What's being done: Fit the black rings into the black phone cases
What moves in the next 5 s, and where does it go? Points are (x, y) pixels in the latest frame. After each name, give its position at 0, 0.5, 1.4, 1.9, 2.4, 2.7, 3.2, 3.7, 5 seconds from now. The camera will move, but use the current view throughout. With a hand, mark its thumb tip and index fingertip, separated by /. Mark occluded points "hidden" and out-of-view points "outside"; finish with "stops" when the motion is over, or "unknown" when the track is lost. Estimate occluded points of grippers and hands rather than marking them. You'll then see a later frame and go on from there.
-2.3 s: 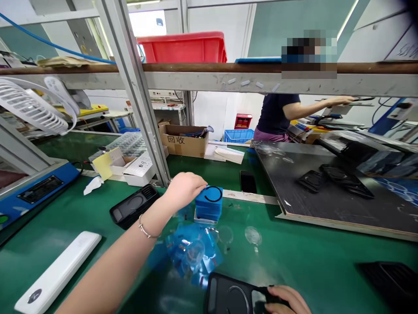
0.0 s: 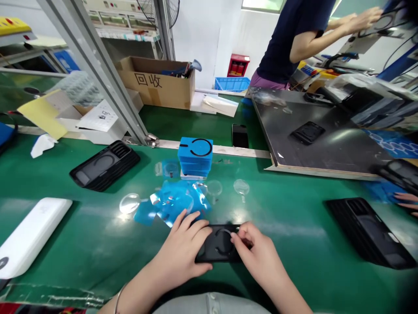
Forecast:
black phone case: (307, 133) (307, 133) (307, 133) (307, 133) (299, 133) (286, 146) (234, 246) (231, 250) (230, 255)
clear round plastic liner: hidden hidden hidden hidden (197, 147) (196, 147) (206, 145) (180, 201) (173, 207)
left hand: (212, 267)/(213, 233) (212, 268)/(220, 237) (213, 267)/(219, 237) (176, 179)/(182, 161) (183, 139)/(184, 136) (182, 146)/(180, 151) (200, 141)/(190, 149) (169, 180)/(159, 190) (188, 138)/(195, 138)
right hand: (233, 234)/(242, 244) (236, 236)/(232, 244) (234, 261)/(223, 259) (293, 192)/(286, 185) (289, 142)/(291, 140) (286, 157)/(282, 160) (262, 257)/(254, 253) (250, 262)/(243, 258) (271, 229)/(261, 222)

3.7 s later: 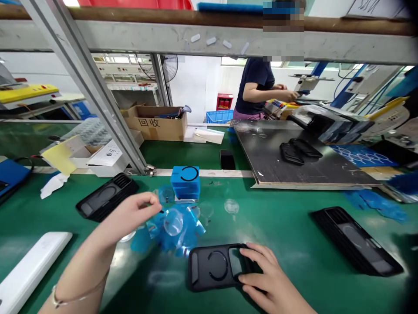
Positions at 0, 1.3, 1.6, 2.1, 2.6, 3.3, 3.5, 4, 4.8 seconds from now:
black phone case: (221, 267) (214, 266) (214, 266) (214, 266) (214, 266) (219, 262) (217, 263) (211, 263) (207, 260)
black open ring: (189, 174) (187, 173) (189, 174) (213, 241) (217, 251) (248, 239) (243, 246) (217, 262) (216, 265)
blue backing film: (185, 174) (185, 175) (187, 175) (208, 250) (207, 265) (183, 222) hidden hidden hidden
clear round plastic liner: (173, 222) (168, 230) stops
left hand: (163, 203)/(155, 213) (179, 167)/(185, 167) (178, 163)/(181, 168) (200, 230)/(201, 230) (219, 247)/(210, 260) (210, 294)/(214, 245) (208, 290)/(214, 245) (206, 296)/(207, 244) (207, 295)/(212, 259)
right hand: (244, 284)/(238, 281) (261, 245)/(252, 239) (260, 240)/(254, 239) (221, 236)/(221, 225) (225, 253)/(214, 249) (255, 242)/(258, 241) (254, 241)/(264, 243) (228, 255)/(238, 261) (229, 264)/(223, 260)

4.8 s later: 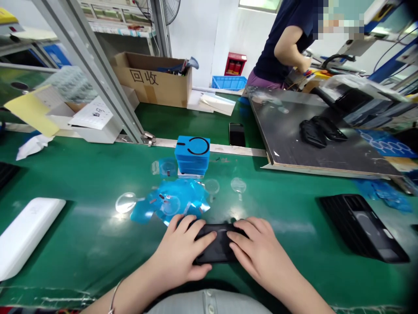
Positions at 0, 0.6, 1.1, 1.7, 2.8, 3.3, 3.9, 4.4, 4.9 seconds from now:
black phone case: (217, 243) (231, 244) (233, 247) (233, 247) hidden hidden hidden hidden hidden
black phone case: (312, 133) (312, 133) (314, 132) (303, 144) (231, 249) (232, 249) (240, 265) stops
black open ring: (199, 146) (199, 146) (199, 146) (199, 146) (199, 146) (197, 146) (211, 148) (232, 239) (231, 237)
blue backing film: (193, 146) (193, 146) (193, 146) (193, 146) (193, 146) (193, 147) (204, 150) (224, 246) (225, 240)
clear round plastic liner: hidden hidden (193, 146) (193, 148) (176, 194) stops
left hand: (210, 265)/(216, 235) (173, 202)/(181, 184) (181, 140)/(181, 139) (178, 146)/(178, 152) (167, 194)/(164, 180) (185, 141)/(183, 141) (191, 136)/(194, 145) (215, 238)/(218, 235) (228, 231)/(219, 244)
right hand: (234, 241)/(228, 237) (242, 255)/(230, 243) (300, 141)/(307, 133) (296, 156)/(294, 150) (251, 261)/(246, 259) (244, 265)/(243, 257) (264, 240)/(253, 232) (237, 234)/(239, 227) (233, 248)/(227, 251)

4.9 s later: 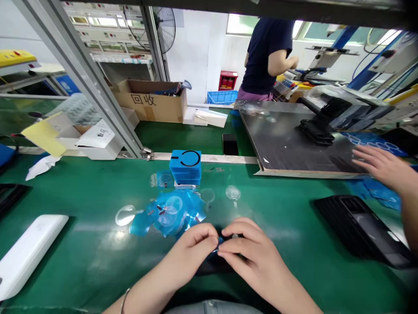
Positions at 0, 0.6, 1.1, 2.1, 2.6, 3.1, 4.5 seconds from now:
black phone case: (214, 262) (215, 250) (212, 251) (215, 251) (217, 250) (217, 249) (213, 262)
black open ring: (221, 242) (223, 249) (220, 250) stops
blue backing film: (216, 246) (174, 212) hidden hidden hidden hidden hidden
left hand: (219, 237)/(211, 250) (206, 280)/(207, 237) (209, 283)/(207, 251) (210, 279)/(215, 246) (211, 278)/(219, 243) (211, 280)/(219, 233) (173, 158)/(169, 164)
right hand: (223, 253)/(218, 255) (235, 241)/(244, 246) (229, 238)/(240, 244) (239, 260)/(228, 253) (238, 260)/(226, 249) (230, 274)/(217, 268) (279, 154)/(273, 151)

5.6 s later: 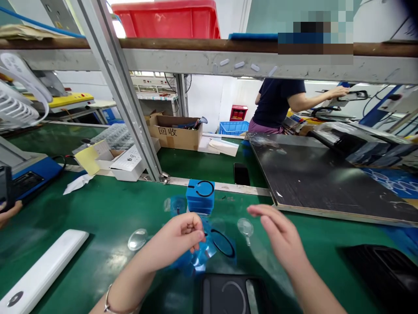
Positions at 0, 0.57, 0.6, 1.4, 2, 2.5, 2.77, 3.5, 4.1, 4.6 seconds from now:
black open ring: (222, 242) (215, 261) (215, 261) (213, 259) (213, 251) (205, 189) stops
blue backing film: (218, 242) (213, 264) (213, 264) (211, 261) (211, 255) (201, 189) (202, 187) (194, 189) (200, 189) (201, 190)
clear round plastic liner: hidden hidden hidden hidden hidden hidden hidden (197, 185) (244, 208) (243, 219)
left hand: (206, 236)/(197, 236) (212, 244)/(213, 253) (211, 244)/(213, 253) (207, 243)/(209, 245) (209, 238)/(209, 246) (192, 184)/(187, 192) (194, 182)/(191, 185) (189, 189)/(193, 173) (190, 186)/(192, 180) (195, 196)/(193, 187)
right hand: (262, 209)/(250, 206) (212, 253)/(212, 244) (212, 252)/(212, 242) (220, 247)/(223, 249) (224, 249)/(222, 238) (250, 234)/(243, 223) (246, 222)/(238, 222) (197, 186)/(196, 184) (245, 209)/(247, 215) (291, 184)/(288, 182)

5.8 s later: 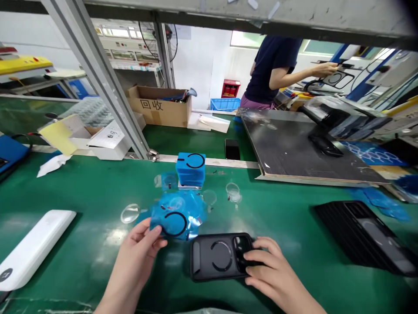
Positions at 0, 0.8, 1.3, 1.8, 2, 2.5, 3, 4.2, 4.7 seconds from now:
black phone case: (222, 256) (225, 267) (225, 267) (221, 251) (217, 253) (215, 252) (219, 253) (226, 245) (226, 245)
black open ring: (174, 223) (218, 251) (223, 245) (231, 246) (226, 251) (222, 251) (224, 253) (225, 247) (225, 247)
blue backing film: (170, 222) (212, 262) (208, 251) (161, 230) (161, 230) (161, 230) (161, 230) hidden hidden
left hand: (164, 225)/(159, 220) (213, 252)/(212, 247) (209, 230)/(206, 239) (203, 274)/(206, 232) (209, 284)/(211, 248) (210, 281)/(218, 249) (212, 281)/(218, 249) (180, 159)/(182, 162) (188, 155)/(182, 162)
right hand: (246, 280)/(246, 275) (228, 246)/(220, 247) (231, 251)/(219, 251) (242, 240)/(237, 235) (236, 242)/(238, 239) (234, 240)/(237, 251) (239, 261)/(229, 247) (276, 153)/(276, 148) (274, 149)/(278, 146)

